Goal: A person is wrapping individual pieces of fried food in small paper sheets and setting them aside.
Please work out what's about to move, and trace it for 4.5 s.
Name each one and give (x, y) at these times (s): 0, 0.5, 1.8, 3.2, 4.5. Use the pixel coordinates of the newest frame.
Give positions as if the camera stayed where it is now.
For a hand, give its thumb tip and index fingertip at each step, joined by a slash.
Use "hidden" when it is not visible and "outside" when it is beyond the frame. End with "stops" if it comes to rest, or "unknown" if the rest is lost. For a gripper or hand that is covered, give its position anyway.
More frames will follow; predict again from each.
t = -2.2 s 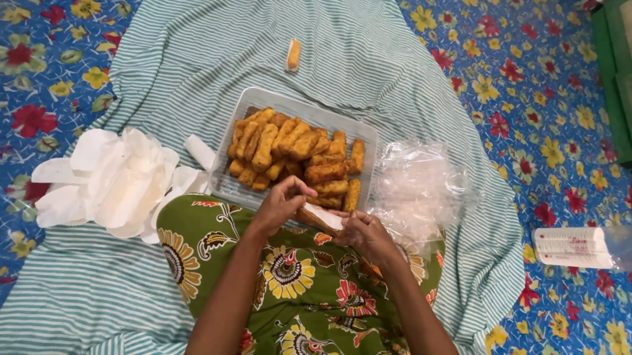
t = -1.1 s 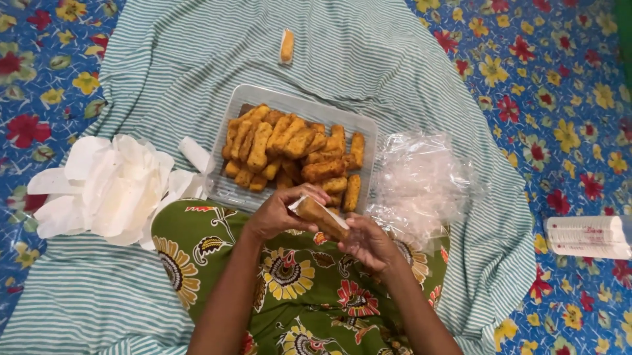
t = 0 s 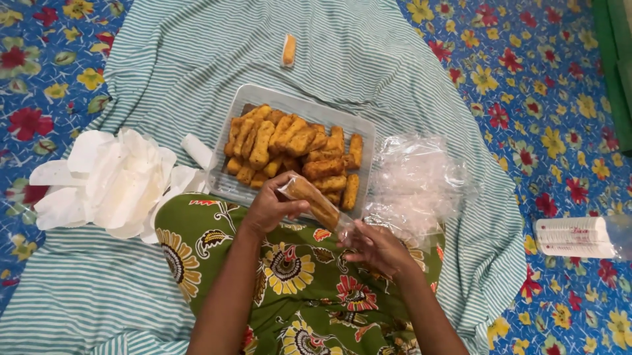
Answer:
fried snack with white paper in a clear plastic sleeve: (314, 202) (322, 210) (331, 207) (351, 176) (360, 176)
left hand: (309, 207)/(304, 189) (319, 216)/(316, 197) (318, 186)/(315, 185) (332, 192)/(328, 169) (335, 196)/(336, 183)
right hand: (356, 220)/(349, 237) (353, 222)/(361, 204) (319, 233)/(320, 203) (346, 196)/(355, 167) (336, 199)/(361, 175)

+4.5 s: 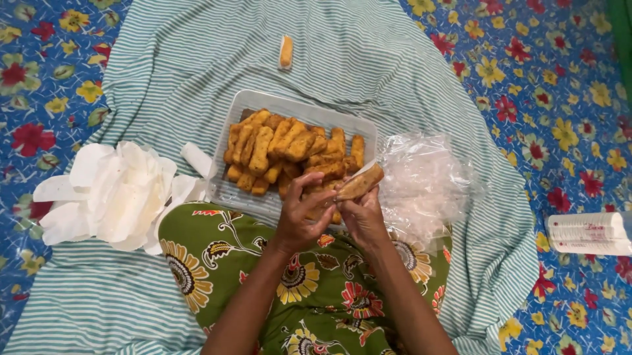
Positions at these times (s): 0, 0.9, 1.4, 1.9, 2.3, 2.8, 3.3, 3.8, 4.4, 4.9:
left hand: (333, 205)/(334, 192) (340, 201)/(338, 204) (337, 200)/(336, 189) (334, 203)/(336, 197) (339, 205)/(338, 205) (349, 213)/(342, 213) (340, 207)/(338, 205) (342, 212)/(338, 203) (342, 216)/(339, 212) (337, 208)/(333, 213)
right hand: (336, 207)/(361, 181) (342, 199)/(363, 179) (339, 204)/(361, 178) (338, 203)/(365, 182) (336, 200)/(366, 183) (340, 198)/(365, 179) (343, 200)/(357, 171) (342, 203)/(359, 169) (374, 178)/(346, 181) (362, 184)/(348, 184)

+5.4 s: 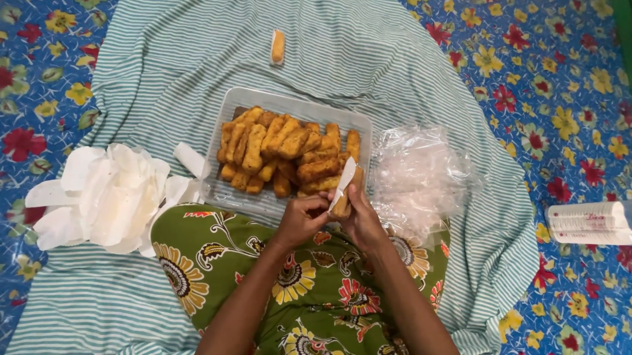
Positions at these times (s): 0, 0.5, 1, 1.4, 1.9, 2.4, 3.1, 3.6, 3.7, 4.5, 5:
fried snack with white paper in a clear plastic sleeve: (346, 188) (340, 191) (339, 201) (334, 213) (333, 218) (335, 224) (336, 235) (332, 237) stops
left hand: (335, 212)/(334, 215) (333, 210)/(336, 206) (336, 215)/(330, 198) (330, 207)/(319, 189) (333, 212)/(327, 190) (326, 207)/(323, 201) (327, 217)/(335, 205) (315, 196)/(316, 201) (314, 196)/(317, 197) (316, 207)/(321, 203) (314, 201)/(316, 204)
right hand: (354, 185)/(343, 182) (339, 191)/(335, 183) (323, 238)/(339, 191) (322, 249)/(332, 201) (323, 256)/(338, 204) (327, 262)/(333, 214) (335, 273)/(319, 224) (333, 275)/(318, 234) (331, 271)/(318, 227) (330, 281)/(320, 233) (328, 276)/(325, 227)

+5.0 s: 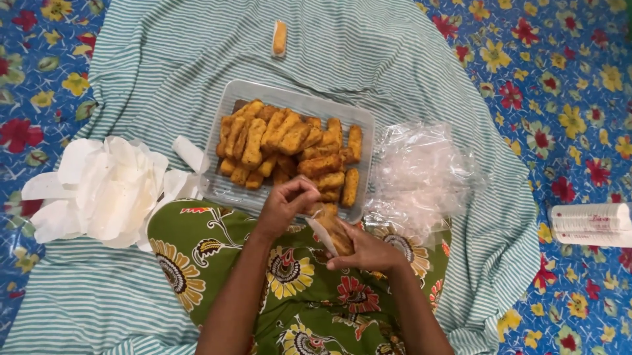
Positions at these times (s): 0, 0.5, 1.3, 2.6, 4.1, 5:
fried snack with white paper in a clear plastic sleeve: (331, 232) (339, 221) stops
left hand: (316, 196)/(318, 199) (326, 207)/(328, 200) (318, 200)/(317, 197) (323, 199)/(324, 193) (302, 181)/(323, 193) (315, 191)/(318, 185)
right hand: (329, 271)/(327, 222) (332, 259)/(333, 213) (328, 257)/(334, 207) (325, 259)/(330, 207) (332, 261)/(333, 209) (333, 260)/(334, 208)

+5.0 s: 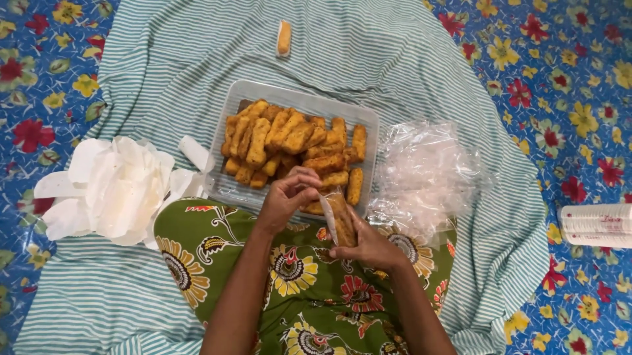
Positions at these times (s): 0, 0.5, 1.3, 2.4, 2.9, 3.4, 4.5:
fried snack with white paper in a clear plastic sleeve: (339, 218) (336, 223) (333, 235) (341, 226) (339, 219) (337, 221) (337, 229)
left hand: (318, 190)/(321, 185) (313, 188)/(314, 188) (327, 206)/(327, 204) (326, 215)/(329, 199) (313, 184)/(315, 186) (323, 195)/(322, 195) (325, 202)/(328, 186)
right hand: (336, 260)/(338, 208) (332, 266)/(334, 212) (333, 277)/(324, 224) (334, 264)/(332, 208) (333, 263)/(342, 207) (332, 264)/(333, 203) (337, 266)/(331, 210)

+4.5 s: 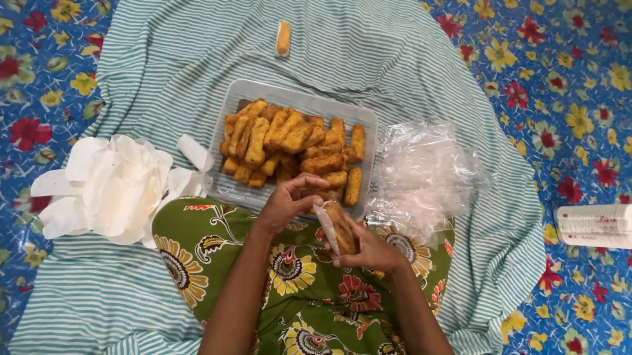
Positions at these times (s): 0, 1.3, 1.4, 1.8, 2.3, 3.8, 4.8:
fried snack with white paper in a clear plastic sleeve: (336, 228) (334, 220) (334, 220) (336, 214) (337, 203) (338, 92) (306, 41)
left hand: (324, 201)/(327, 185) (319, 194)/(320, 194) (317, 190)/(318, 191) (325, 197)/(323, 182) (309, 176)/(308, 168) (321, 182)/(316, 171) (317, 165)/(322, 170)
right hand: (335, 264)/(329, 208) (331, 262)/(330, 204) (332, 262)/(329, 205) (327, 256)/(335, 203) (338, 215)/(342, 191) (333, 104)/(339, 86) (307, 43)/(311, 39)

